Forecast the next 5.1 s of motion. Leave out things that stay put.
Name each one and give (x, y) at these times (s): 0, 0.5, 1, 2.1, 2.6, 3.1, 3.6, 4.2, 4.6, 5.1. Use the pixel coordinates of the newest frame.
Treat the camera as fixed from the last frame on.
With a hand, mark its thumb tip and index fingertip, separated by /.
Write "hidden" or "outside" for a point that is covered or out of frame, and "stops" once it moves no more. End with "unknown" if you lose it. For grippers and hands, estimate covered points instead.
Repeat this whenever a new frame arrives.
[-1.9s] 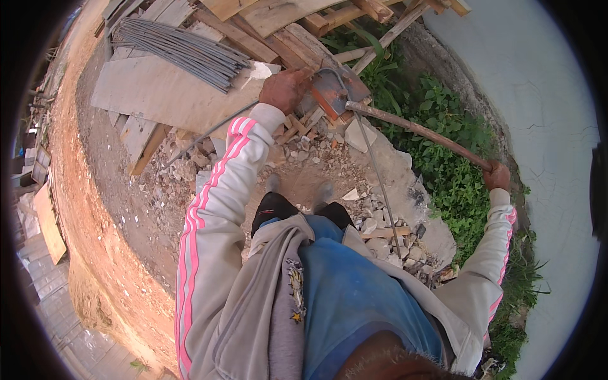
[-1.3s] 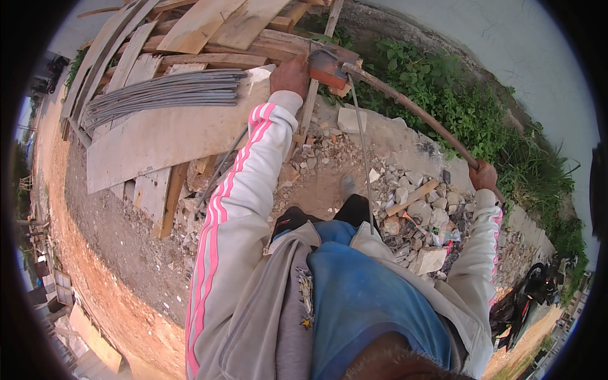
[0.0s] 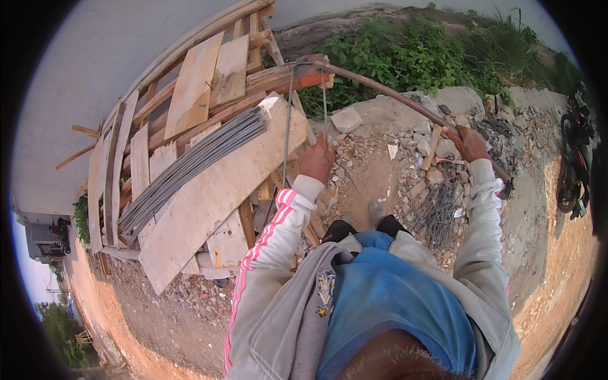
long rusty rebar bending lever: (409, 102) (410, 112) (413, 127) (429, 92) (404, 86) (410, 56) (393, 50) (438, 14) outside outside
bent steel rebar stirrup: (306, 95) (307, 104) (298, 108) (336, 92) (335, 70) (328, 76) (314, 95) (273, 25) (269, 10) (252, 26)
left hand: (332, 149)/(322, 138) (322, 150)/(317, 148) (309, 151)/(307, 152) (339, 133)/(337, 138) (334, 113)/(346, 113) (314, 87)/(323, 84) (343, 92)/(349, 76) (253, 7)/(265, 13) (255, 5)/(266, 8) (252, 23)/(260, 24)
right hand: (446, 129)/(457, 134) (441, 141)/(455, 151) (430, 149)/(445, 159) (369, 145)/(371, 159) (374, 137)/(367, 133) (403, 127)/(396, 125) (407, 117)/(402, 114) (420, 47)/(418, 51) (365, 14)/(364, 19) outside/(261, 7)

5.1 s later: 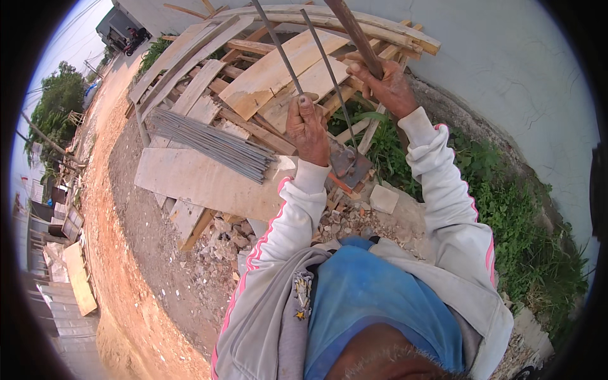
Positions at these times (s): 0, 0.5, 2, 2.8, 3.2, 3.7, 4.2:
long rusty rebar bending lever: (366, 52) (299, 52) (394, 71) (387, 156) (370, 147) (370, 146) (419, 181)
bent steel rebar stirrup: (318, 90) (300, 105) (326, 132) (323, 153) (321, 142) (322, 144) (330, 149)
left hand: (302, 99)/(317, 101) (289, 116)/(305, 118) (273, 136)/(270, 132) (282, 113)/(279, 107) (315, 135)/(299, 112) (328, 135)/(309, 106) (328, 131)/(303, 103)
right hand: (352, 70)/(351, 72) (296, 74)/(300, 78) (438, 95)/(436, 82) (397, 199)/(407, 193) (381, 192)/(392, 187) (381, 194)/(392, 190) (429, 221)/(438, 221)

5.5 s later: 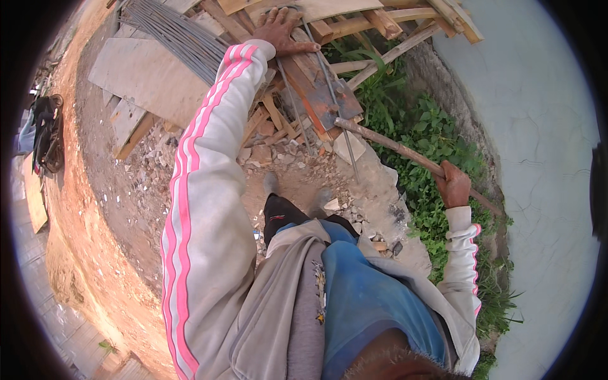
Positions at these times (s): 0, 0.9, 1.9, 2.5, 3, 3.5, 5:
long rusty rebar bending lever: (420, 160) (375, 213) (376, 224) (321, 244) (304, 241) (322, 192) (395, 289)
bent steel rebar stirrup: (306, 81) (310, 80) (321, 73) (325, 71) (322, 69) (318, 68) (281, 102)
left hand: (312, 50)/(298, 13) (321, 48)/(305, 12) (327, 49)/(310, 13) (331, 51)/(315, 14) unknown
right hand: (434, 174)/(443, 173) (382, 302)/(381, 308) (366, 307)/(370, 316) (281, 310)/(282, 321) (259, 304)/(258, 315) (291, 241)/(297, 251) (370, 250)/(373, 214)

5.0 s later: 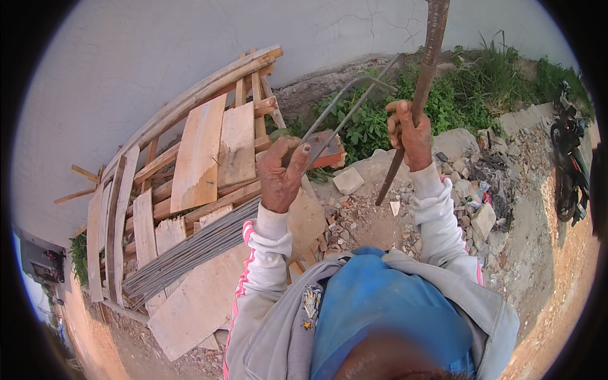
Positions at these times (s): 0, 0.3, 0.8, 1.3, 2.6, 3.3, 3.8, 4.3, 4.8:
long rusty rebar bending lever: (421, 95) (411, 105) (356, 132) (355, 144) (355, 120) (377, 124) (368, 109) stops
bent steel rebar stirrup: (328, 123) (308, 148) (287, 159) (284, 163) (288, 166) stops
left hand: (307, 149)/(304, 146) (315, 165)/(309, 160) (288, 174)/(285, 168) (276, 171)/(251, 165) (275, 154)/(238, 160) stops
right hand: (400, 101)/(388, 110) (387, 100)/(387, 112) (338, 129)/(344, 138) (338, 137)/(349, 148) (390, 127)/(392, 129) (395, 118)/(399, 113) (377, 105)/(381, 99) (372, 102)/(375, 93) (371, 103)/(372, 96)

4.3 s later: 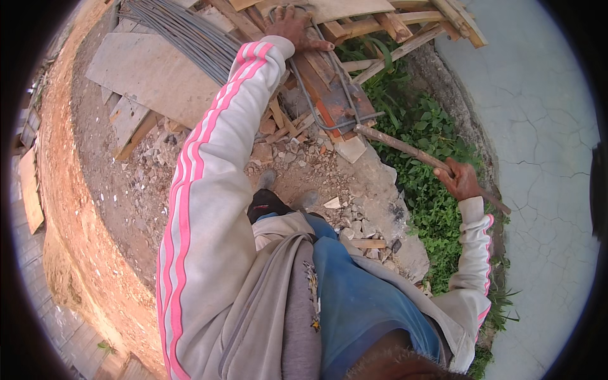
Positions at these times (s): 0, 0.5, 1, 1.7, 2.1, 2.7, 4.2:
long rusty rebar bending lever: (429, 160) (428, 158) (423, 163) (374, 201) (390, 210) (376, 217) (298, 224)
bent steel rebar stirrup: (318, 78) (318, 77) (319, 76) (324, 73) (327, 76) (329, 69) (339, 76)
left hand: (330, 50)/(310, 9) (327, 49)/(311, 13) (328, 50)/(312, 15) (336, 52)/(318, 14) (337, 53)/(318, 15) (338, 47)/(317, 11) (343, 53)/(328, 17)
right hand: (435, 171)/(448, 174) (433, 170)/(445, 169) (427, 175)/(439, 176) (372, 217)/(378, 229) (387, 260)/(392, 269) (373, 303)/(374, 307) (236, 293)/(235, 295)

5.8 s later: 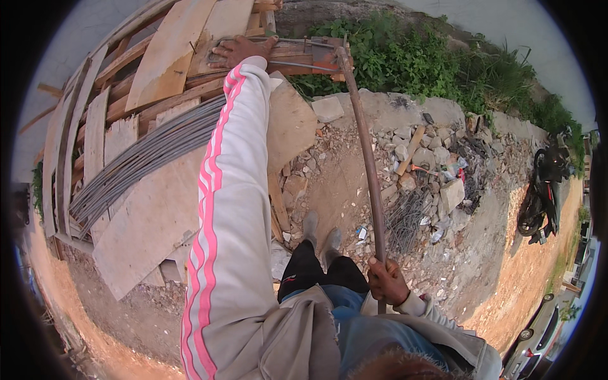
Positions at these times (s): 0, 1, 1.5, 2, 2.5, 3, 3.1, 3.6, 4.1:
long rusty rebar bending lever: (371, 171) (327, 180) (324, 173) (469, 143) (503, 174) (457, 104) (448, 90) (386, 47) (411, 20)
bent steel rebar stirrup: (285, 53) (282, 53) (275, 52) (280, 53) (280, 45) (284, 82) (291, 90) (340, 90) (391, 79)
left hand: (274, 40)/(235, 39) (280, 48)/(245, 38) (279, 55)/(256, 48) (278, 42)/(273, 37) (294, 35)/(290, 29) (309, 80)/(300, 79) (316, 94)/(308, 92) (358, 99)/(350, 94) (367, 41)/(352, 40)
right hand: (372, 260)/(378, 274) (311, 261)/(305, 277) (302, 255)/(304, 269) (373, 239)/(374, 245) (452, 201)/(447, 207) (432, 119)/(428, 127) (425, 103)/(421, 113) (378, 70)/(371, 76) (395, 53)/(385, 58)

